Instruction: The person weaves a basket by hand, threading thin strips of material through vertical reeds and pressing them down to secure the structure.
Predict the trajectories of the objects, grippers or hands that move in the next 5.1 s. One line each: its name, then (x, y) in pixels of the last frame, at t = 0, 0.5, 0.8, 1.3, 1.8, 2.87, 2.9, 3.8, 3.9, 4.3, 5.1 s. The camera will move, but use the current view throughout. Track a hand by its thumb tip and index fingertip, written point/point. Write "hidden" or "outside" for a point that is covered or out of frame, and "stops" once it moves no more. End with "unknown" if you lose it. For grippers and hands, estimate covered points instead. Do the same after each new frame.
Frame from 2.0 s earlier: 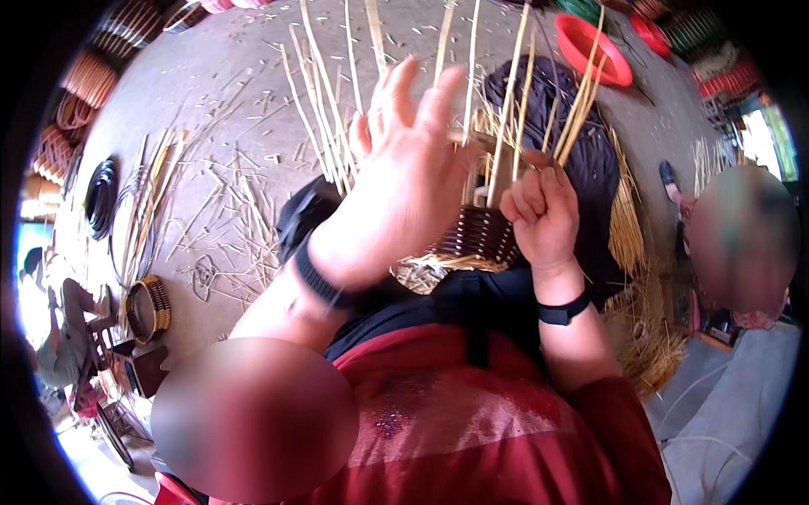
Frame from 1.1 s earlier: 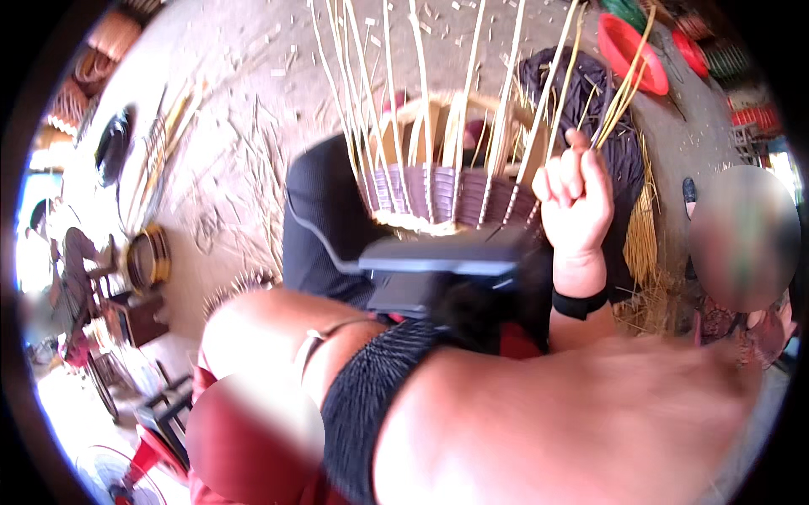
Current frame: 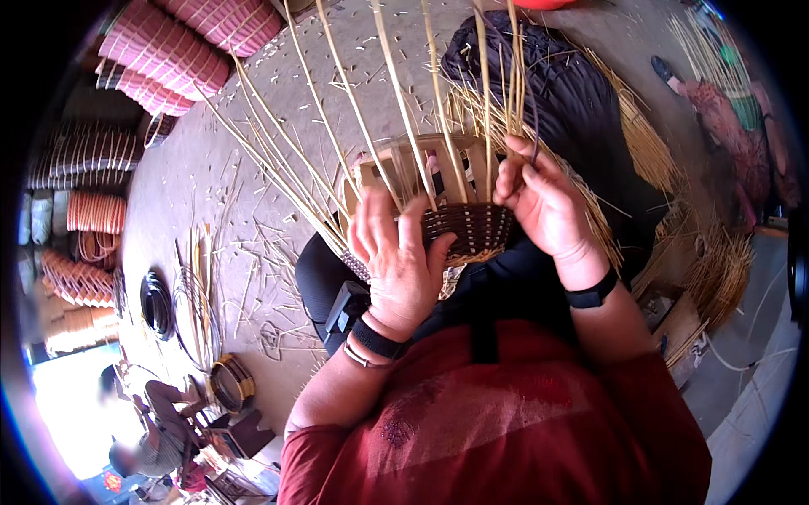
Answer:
partly woven basket with upright reeds: (432, 212) (416, 192) (373, 197) (331, 205) (344, 216) (358, 193) (360, 193) (355, 211) (355, 208) (364, 204) (373, 210)
dark brown weaving strip: (533, 126) (468, 43) (475, 87) (338, 89) (385, 79) (438, 90) (448, 100) (325, 104) (308, 90) (428, 101) (413, 92)
left hand: (450, 244)/(430, 208) (465, 266)/(458, 192) (416, 252)/(400, 182) (312, 164)/(281, 148) (382, 209)/(353, 165) (426, 191)/(418, 166) (429, 190)/(421, 165) (394, 218)/(357, 185) (393, 218)/(358, 187) (405, 218)/(394, 176) (467, 219)/(450, 177)
right hand: (537, 178)/(517, 151) (464, 116)/(477, 66) (488, 124)/(460, 112) (355, 121)/(338, 129) (401, 123)/(390, 131) (463, 116)/(456, 108) (483, 121)/(467, 118) (348, 139)/(350, 132) (352, 140)/(349, 115) (439, 142)/(430, 131) (445, 138)/(439, 113)

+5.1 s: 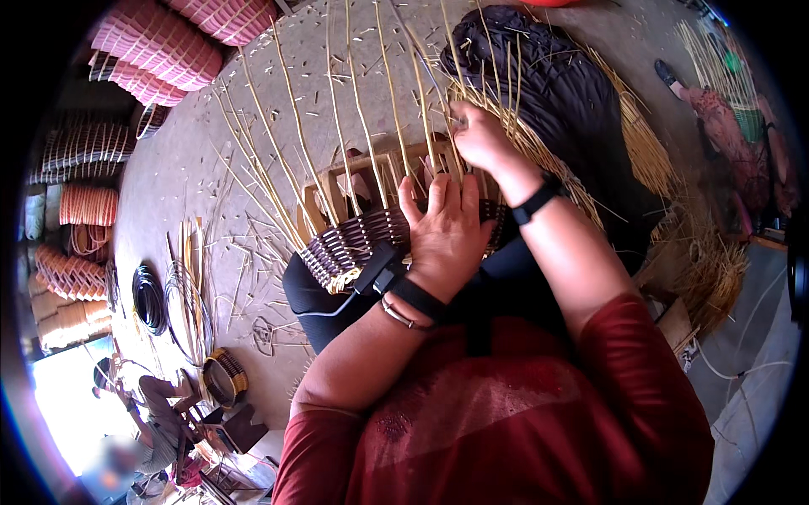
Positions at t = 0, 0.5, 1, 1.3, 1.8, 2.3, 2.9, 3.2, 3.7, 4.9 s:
partly woven basket with upright reeds: (394, 221) (386, 218) (392, 222) (404, 216) (422, 206) (421, 203) (405, 204) (396, 225) (379, 230) (403, 213)
dark brown weaving strip: (437, 88) (518, 94) (419, 99) (322, 40) (424, 106) (518, 142) (545, 78) (360, 111) (420, 104) (541, 113)
left hand: (498, 235)/(483, 189) (466, 262)/(467, 202) (438, 286)/(361, 223) (472, 267)/(409, 204) (488, 264)/(461, 189) (495, 225)/(519, 179) (479, 230)/(491, 181) (383, 296)/(344, 241) (442, 255)/(390, 207) (461, 202)/(443, 203)
right hand: (472, 141)/(464, 114) (543, 135)/(513, 124) (445, 147)/(419, 147) (386, 115)/(369, 63) (446, 117)/(431, 94) (544, 161)/(536, 145) (556, 121)/(530, 106) (400, 165)/(361, 166) (419, 147)/(407, 146) (537, 153)/(516, 142)

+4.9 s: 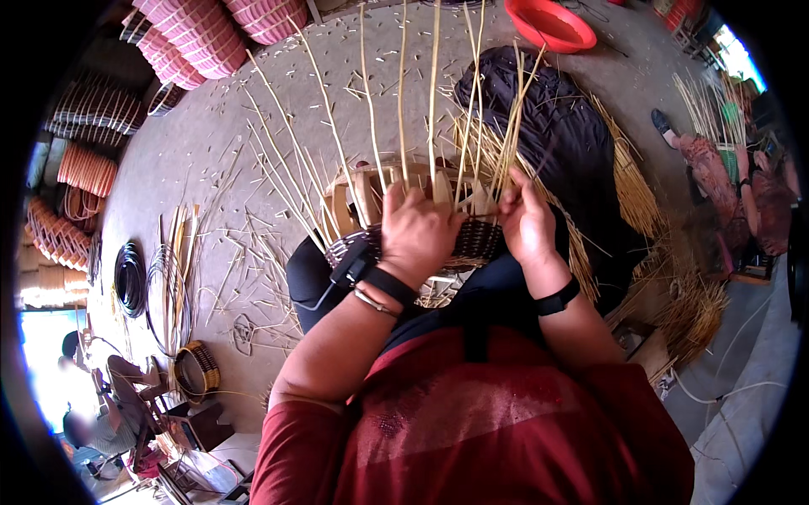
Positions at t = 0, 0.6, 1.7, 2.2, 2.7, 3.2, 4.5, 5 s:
partly woven basket with upright reeds: (415, 225) (409, 233) (430, 233) (436, 228) (437, 235) (431, 238) (448, 234) (450, 233)
dark brown weaving strip: (546, 151) (449, 128) (459, 95) (491, 138) (564, 136) (456, 151) (501, 219) (539, 172)
left hand: (468, 222)/(451, 221) (393, 211)/(379, 192) (482, 237)/(472, 209) (516, 245)/(512, 209) (505, 209)/(488, 204) (407, 219)/(402, 198) (475, 242)/(465, 211) (488, 258)/(506, 222)
right hand: (539, 186)/(521, 175) (463, 170)/(442, 169) (469, 153)/(467, 113) (508, 165)/(505, 142) (567, 166)/(538, 151) (472, 193)/(446, 190) (564, 194)/(577, 145) (564, 173)/(552, 170)

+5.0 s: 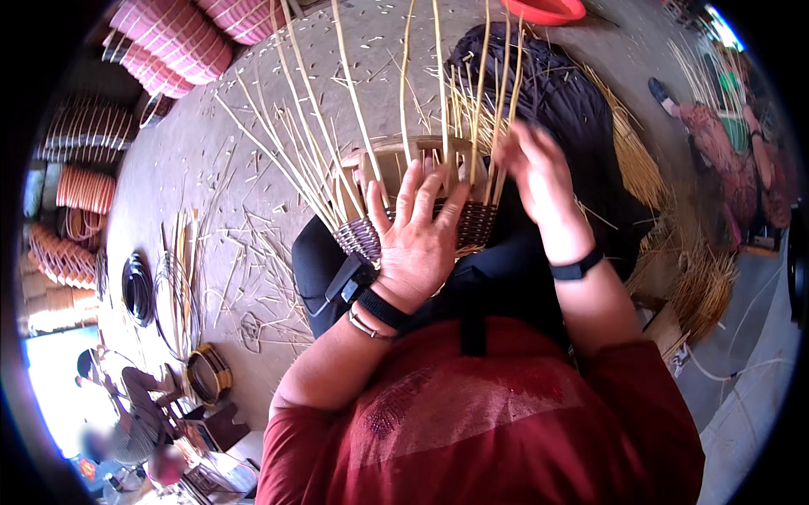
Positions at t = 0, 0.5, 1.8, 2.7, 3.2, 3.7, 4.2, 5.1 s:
partly woven basket with upright reeds: (415, 208) (426, 203) (413, 202) (387, 213) (395, 209) (405, 208) (413, 208) (422, 210)
dark brown weaving strip: (506, 139) (491, 150) (495, 119) (407, 113) (447, 178) (459, 120) (467, 73) (462, 136)
left hand: (458, 232)/(472, 192) (489, 235)/(476, 198) (499, 215)/(491, 191) (402, 216)/(387, 179) (432, 216)/(405, 187) (465, 223)/(447, 196) (492, 220)/(483, 197) (452, 217)/(431, 174)
right hand: (532, 137)/(519, 135) (514, 161)/(519, 133) (499, 126)/(521, 105) (431, 145)/(416, 155) (457, 134)/(471, 100) (463, 140)/(479, 99) (495, 139)/(499, 101) (480, 119)/(468, 121)

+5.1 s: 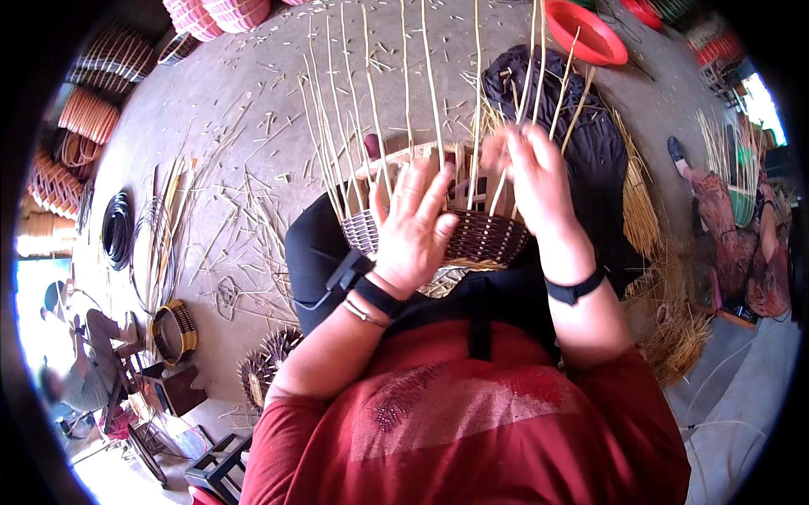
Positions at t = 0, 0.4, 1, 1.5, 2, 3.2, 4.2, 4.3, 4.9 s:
partly woven basket with upright reeds: (436, 215) (437, 212) (448, 210) (442, 196) (458, 195) (432, 206) (427, 201) (427, 200) (414, 205)
dark brown weaving strip: (496, 151) (510, 191) (570, 163) (534, 116) (484, 31) (464, 102) (467, 101) (453, 87) (487, 87)
left hand: (464, 229)/(454, 181) (480, 233)/(475, 193) (520, 245)/(516, 227) (403, 210)/(402, 200) (482, 203)/(496, 157) (385, 198)/(377, 203) (479, 231)/(472, 187) (479, 230)/(470, 190) (503, 228)/(502, 196)
right hand: (519, 141)/(504, 138) (546, 170)/(556, 142) (585, 185)/(587, 164) (545, 150)/(520, 143) (498, 116)/(505, 76) (479, 153)/(451, 150) (484, 134)/(479, 114) (479, 134)/(476, 110) (514, 159)/(510, 137)

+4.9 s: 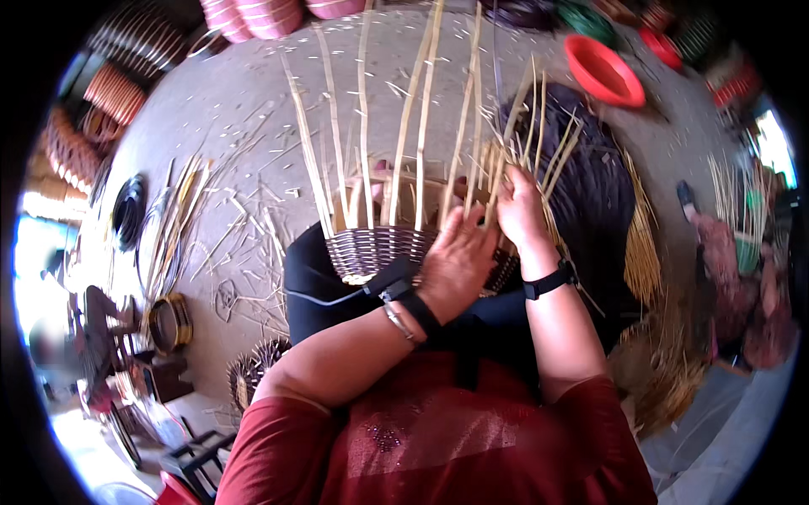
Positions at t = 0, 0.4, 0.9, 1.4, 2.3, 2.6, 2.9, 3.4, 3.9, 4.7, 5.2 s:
partly woven basket with upright reeds: (417, 237) (400, 238) (422, 248) (438, 247) (449, 238) (451, 236) (453, 241) (459, 234) (458, 245) (462, 236) (452, 237)
dark brown weaving strip: (502, 126) (604, 193) (488, 197) (490, 122) (590, 203) (601, 204) (542, 146) (565, 268) (580, 186) (599, 227) (582, 203)
left hand: (501, 269)/(503, 238) (515, 264)/(516, 225) (431, 223)/(427, 237) (501, 275)/(479, 217) (496, 236)/(485, 186) (502, 226)/(505, 187) (519, 292)/(520, 233) (542, 251)/(527, 232) (445, 226)/(433, 198) (515, 268)/(535, 230) (547, 276)/(535, 237)
right hand: (521, 202)/(519, 179) (620, 240)/(608, 223) (526, 228)/(494, 213) (507, 152)/(506, 130) (592, 257)/(572, 236) (593, 259)/(581, 241) (556, 191)/(553, 165) (628, 251)/(607, 225) (582, 221)/(566, 203) (595, 263)/(587, 242) (600, 216)/(597, 201)

